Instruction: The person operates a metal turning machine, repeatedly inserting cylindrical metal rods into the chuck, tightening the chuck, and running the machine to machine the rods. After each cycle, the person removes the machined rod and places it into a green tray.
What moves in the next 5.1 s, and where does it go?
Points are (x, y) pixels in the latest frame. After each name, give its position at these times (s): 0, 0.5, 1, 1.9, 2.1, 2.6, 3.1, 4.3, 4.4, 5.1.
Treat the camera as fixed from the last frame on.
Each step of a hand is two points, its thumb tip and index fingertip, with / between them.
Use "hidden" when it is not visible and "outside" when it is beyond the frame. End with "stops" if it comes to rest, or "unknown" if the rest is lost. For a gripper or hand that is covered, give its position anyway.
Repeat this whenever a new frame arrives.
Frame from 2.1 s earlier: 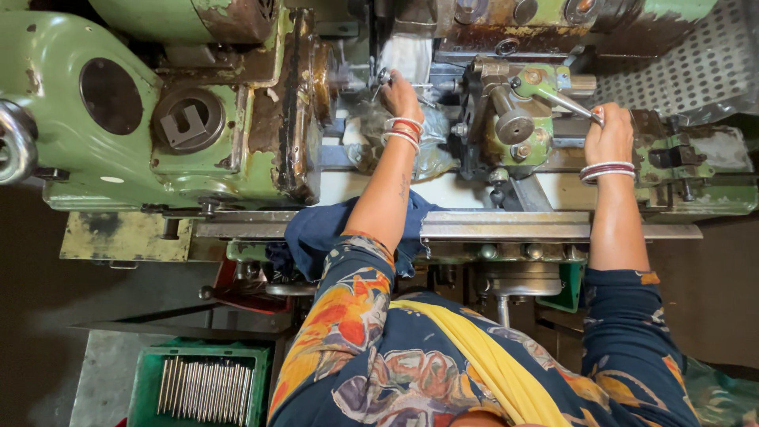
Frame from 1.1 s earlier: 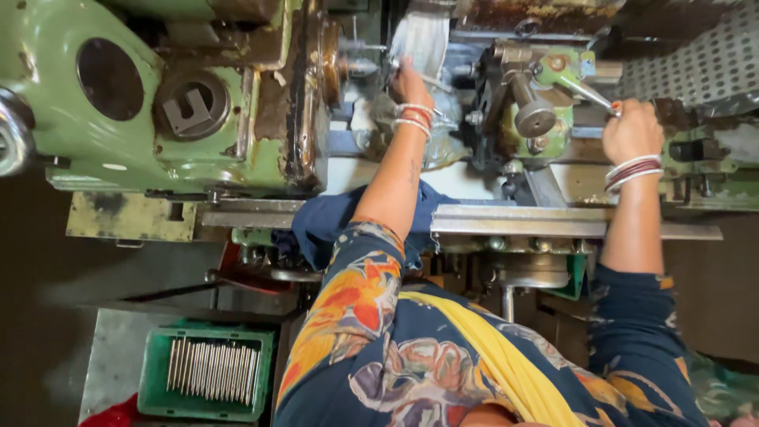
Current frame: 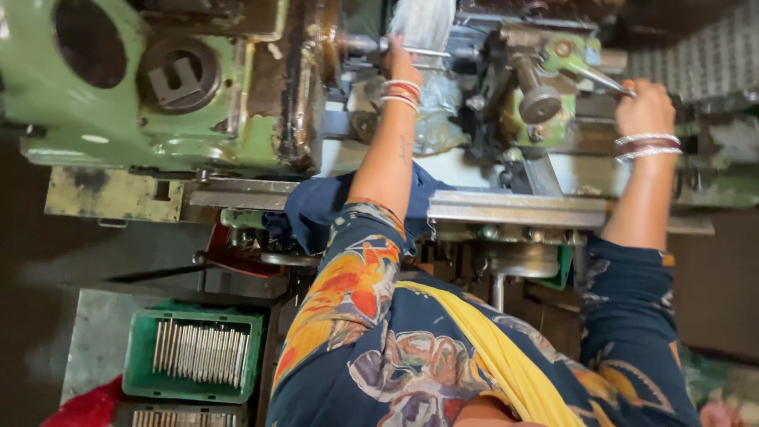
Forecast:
tailstock lever with black knob: (593, 75) (573, 88) (582, 85) stops
steel rod: hidden (422, 68) (365, 149) (263, 294) (229, 313) (194, 356) (206, 368) (202, 377) (192, 388) hidden
steel rod: (417, 51) (410, 53) (396, 55) stops
ring-shaped metal drive dog: hidden (380, 64) (324, 144) (223, 288) (280, 300) (257, 340) (260, 357) (336, 273) (337, 271) (324, 268)
left hand: (378, 12)/(398, 12) (382, 19)/(394, 17) (453, 65)/(442, 66) (236, 281)/(225, 279) (278, 314)/(262, 302) (246, 350)/(239, 339) (257, 365)/(237, 348) (200, 392)/(192, 378) (180, 412)/(171, 401) (197, 405)/(195, 396)
right hand: (623, 88)/(620, 87) (610, 122)/(618, 110) (758, 213)/outside (362, 283)/(363, 289) (304, 288)/(301, 296) (266, 328)/(268, 338) (272, 344)/(271, 351) (342, 274)/(345, 282) (347, 273)/(349, 280) (331, 271)/(336, 277)

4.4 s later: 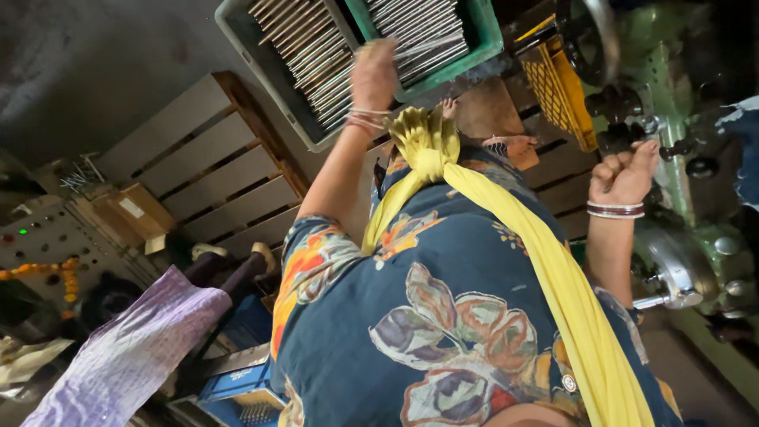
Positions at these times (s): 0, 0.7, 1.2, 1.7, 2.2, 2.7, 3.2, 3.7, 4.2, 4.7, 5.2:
steel rod: hidden hidden (348, 76) (559, 50) (635, 54) (554, 89) (644, 111) hidden hidden hidden hidden
ring-shaped metal drive dog: (649, 127) (654, 110) (660, 102) (617, 57) (658, 62) (579, 123) (602, 163) outside outside outside outside
left hand: (391, 53)/(399, 33) (407, 67)/(419, 58) (353, 69)/(350, 57) (567, 52)/(587, 27) (654, 56)/(664, 44) (611, 146)/(606, 130) (645, 200)/(644, 184) outside outside outside outside
right hand: (657, 142)/(639, 147) (660, 125)/(642, 132) (667, 119)/(648, 128) (628, 70)/(607, 81) (701, 67)/(673, 76) (591, 122)/(564, 143) (626, 158)/(586, 168) outside outside outside outside

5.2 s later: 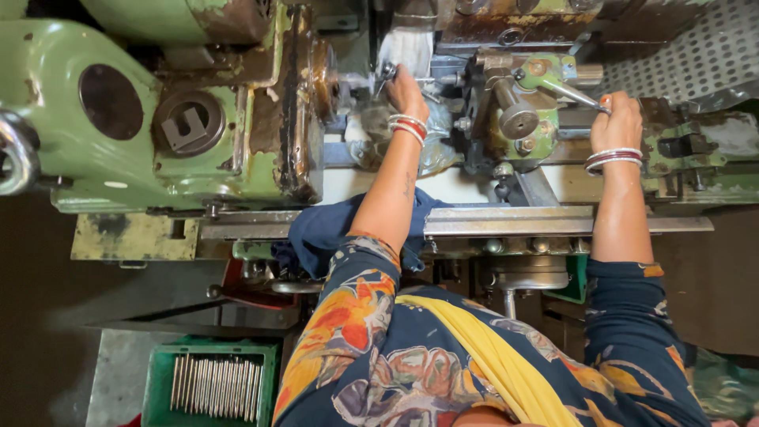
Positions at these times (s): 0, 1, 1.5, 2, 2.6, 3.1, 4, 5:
steel rod: (420, 79) (420, 81) (419, 106) (414, 105) (407, 104) (367, 176) (294, 307) hidden
ring-shaped metal drive dog: (388, 72) (388, 71) (377, 84) (375, 80) (371, 82) (379, 83) hidden hidden
ring-shaped metal drive dog: hidden hidden hidden hidden hidden hidden (321, 310) (293, 332)
left hand: (396, 56)/(400, 63) (395, 52)/(402, 64) (374, 59)/(394, 61) (369, 53)/(390, 57) (369, 55)/(388, 57) (445, 96)/(442, 94) (315, 323)/(303, 312) (299, 338)/(293, 332)
right hand: (605, 97)/(607, 98) (602, 99)/(601, 102) (612, 98)/(609, 99) (600, 116)/(599, 110) (622, 118)/(622, 89) (628, 231)/(632, 228) (346, 310)/(345, 315) (309, 321)/(311, 323)

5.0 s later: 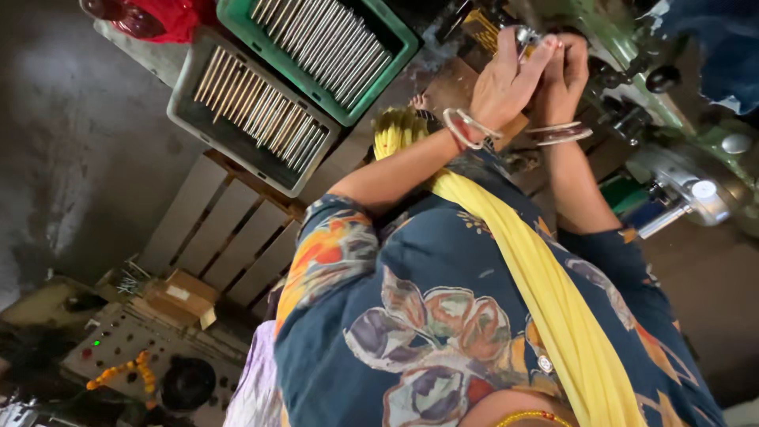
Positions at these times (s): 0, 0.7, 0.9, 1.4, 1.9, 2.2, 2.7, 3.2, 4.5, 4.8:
steel rod: hidden hidden (293, 127) (406, 23) (545, 52) outside outside (560, 63) outside hidden
ring-shaped metal drive dog: (527, 42) (615, 85) (606, 75) (569, 43) (581, 27) (598, 28) (595, 53) (612, 20) (749, 78) outside
left hand: (540, 55)/(519, 40) (282, 108)/(273, 96) (306, 131)/(296, 118) (396, 40)/(399, 28) (556, 52)/(573, 16) outside outside (597, 45)/outside outside/(745, 66) outside
right hand: (562, 45)/(555, 49) (627, 98)/(612, 106) (619, 89)/(605, 98) (569, 62)/(567, 71) (588, 49)/(574, 59) (602, 49)/(588, 57) (601, 71)/(588, 79) (618, 42)/(608, 48) (644, 122)/(628, 126) outside

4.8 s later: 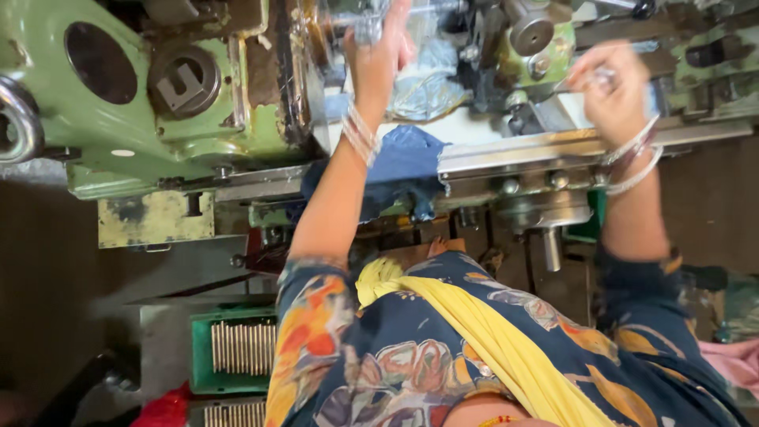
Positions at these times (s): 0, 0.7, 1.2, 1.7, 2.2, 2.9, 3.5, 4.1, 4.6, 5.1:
tailstock lever with black knob: (611, 2) outside outside outside outside outside outside (576, 8) (558, 7) (542, 5)
steel rod: (417, 9) (417, 9) (417, 9) (417, 9) (417, 9) (421, 7) (413, 23) (405, 37) (391, 41) hidden
ring-shaped metal drive dog: (369, 28) (397, 4) (385, 2) (385, 3) (384, 2) outside (371, 15) (363, 15) (349, 20) (335, 24)
left hand: (400, 17)/(404, 39) outside outside outside outside outside outside outside outside (416, 36)/(399, 32)
right hand: (580, 84)/(578, 85) (629, 0)/outside (629, 3)/outside (630, 12)/outside (630, 11)/(623, 3) outside/(616, 4) outside (605, 24)/(605, 13) unknown

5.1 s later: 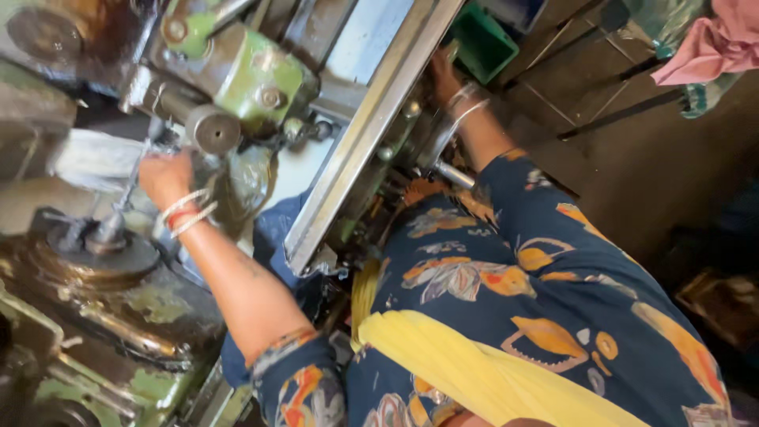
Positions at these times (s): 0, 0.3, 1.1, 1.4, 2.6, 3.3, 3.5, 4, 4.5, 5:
steel rod: hidden hidden (315, 396) (329, 400) (368, 418) hidden hidden hidden hidden hidden
steel rod: hidden hidden hidden hidden hidden outside outside (336, 373) (360, 384) (317, 375)
ring-shaped metal drive dog: hidden (125, 258) (328, 369) (344, 367) (302, 278) (313, 277) (317, 278) (327, 328) (325, 357) (322, 334)
left hand: (186, 143)/(171, 156) (148, 250)/(110, 264) (329, 371)/(313, 383) (343, 373)/(334, 380) (370, 426)/outside outside outside (337, 377)/(319, 366) (328, 366)/(318, 357) (324, 327)/(321, 339)
right hand: (435, 26)/(439, 12) (445, 71)/(447, 66) (333, 338)/(338, 338) (335, 355)/(348, 358) (307, 274)/(314, 270) (318, 274)/(329, 267) (323, 274)/(332, 268) (334, 319)/(343, 323) (339, 341)/(332, 342) (333, 312)/(345, 321)

